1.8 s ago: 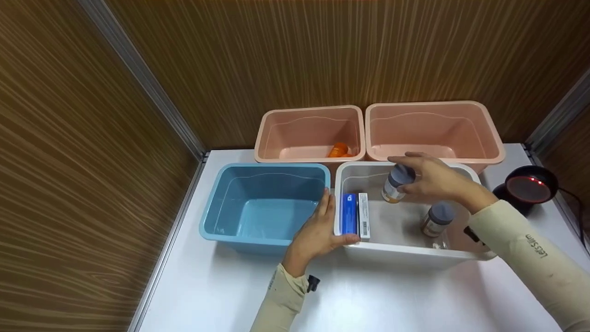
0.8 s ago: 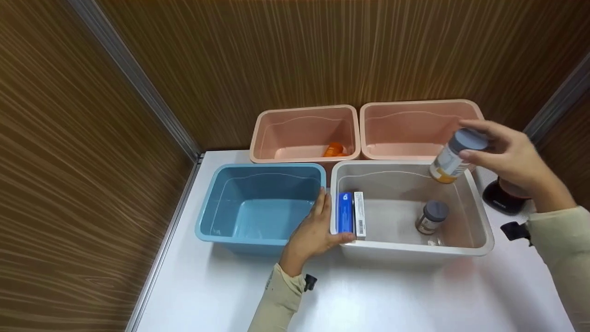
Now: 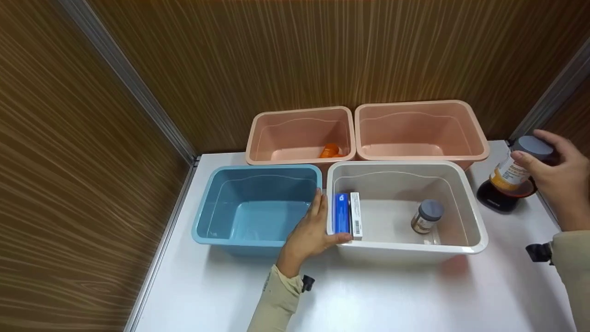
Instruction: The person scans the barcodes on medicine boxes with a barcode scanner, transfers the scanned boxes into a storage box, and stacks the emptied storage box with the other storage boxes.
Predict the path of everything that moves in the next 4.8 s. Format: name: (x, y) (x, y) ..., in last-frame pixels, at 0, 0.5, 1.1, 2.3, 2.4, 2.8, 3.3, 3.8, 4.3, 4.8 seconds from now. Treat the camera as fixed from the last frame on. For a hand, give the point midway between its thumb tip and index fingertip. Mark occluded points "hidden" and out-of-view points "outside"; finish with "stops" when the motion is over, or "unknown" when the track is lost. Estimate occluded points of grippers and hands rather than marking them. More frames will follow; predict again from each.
gray-capped medicine bottle with white and orange label: (519, 165) (514, 185) (518, 187) (515, 180) (516, 181) (515, 182) (515, 184) (515, 184) (516, 172) (464, 150)
right hand: (528, 141) (524, 163) (529, 168) (523, 157) (522, 158) (519, 163) (520, 166) (521, 165) (523, 151) (471, 133)

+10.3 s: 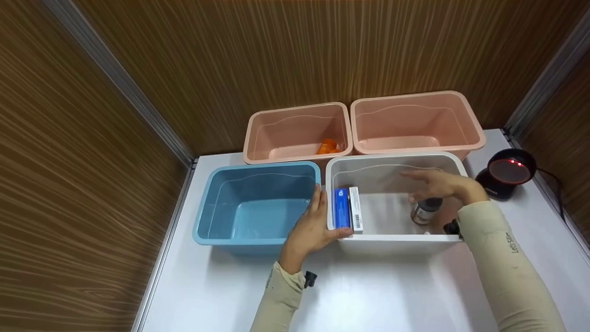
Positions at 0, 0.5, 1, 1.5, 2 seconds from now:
gray-capped medicine bottle with white and orange label: (425, 210) (426, 209) (413, 207) (404, 185) (411, 154)
right hand: (410, 184) (419, 188) (405, 184) (406, 167) (415, 133)

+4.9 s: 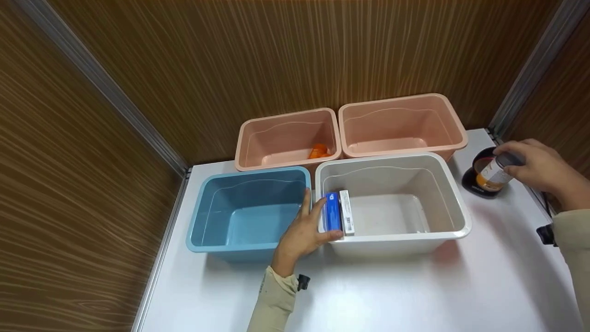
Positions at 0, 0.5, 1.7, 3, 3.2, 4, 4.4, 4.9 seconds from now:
gray-capped medicine bottle with white and orange label: (497, 172) (500, 173) (487, 184) (492, 170) (493, 168) (503, 174) (504, 172) (484, 145)
right hand: (504, 159) (507, 160) (494, 174) (498, 160) (501, 159) (513, 157) (515, 154) (493, 127)

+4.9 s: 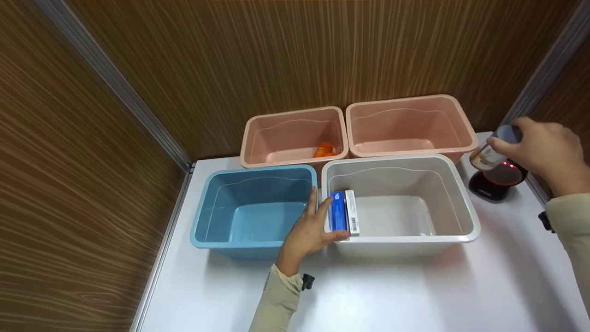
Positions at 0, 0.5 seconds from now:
gray-capped medicine bottle with white and orange label: (495, 148) (423, 120)
right hand: (505, 131) (425, 99)

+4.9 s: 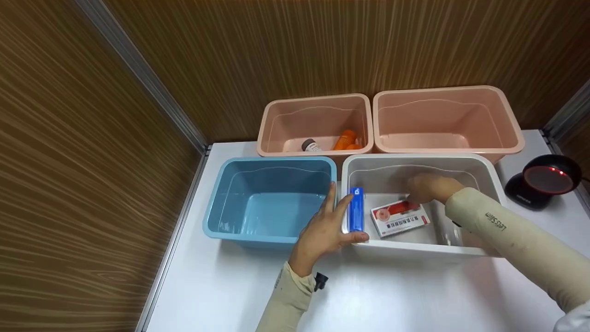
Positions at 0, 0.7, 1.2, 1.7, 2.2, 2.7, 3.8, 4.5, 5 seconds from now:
white and red medicine box: (387, 215) (395, 215) (396, 193) (427, 175) (516, 157) (559, 178) (545, 218) (547, 219) (553, 200)

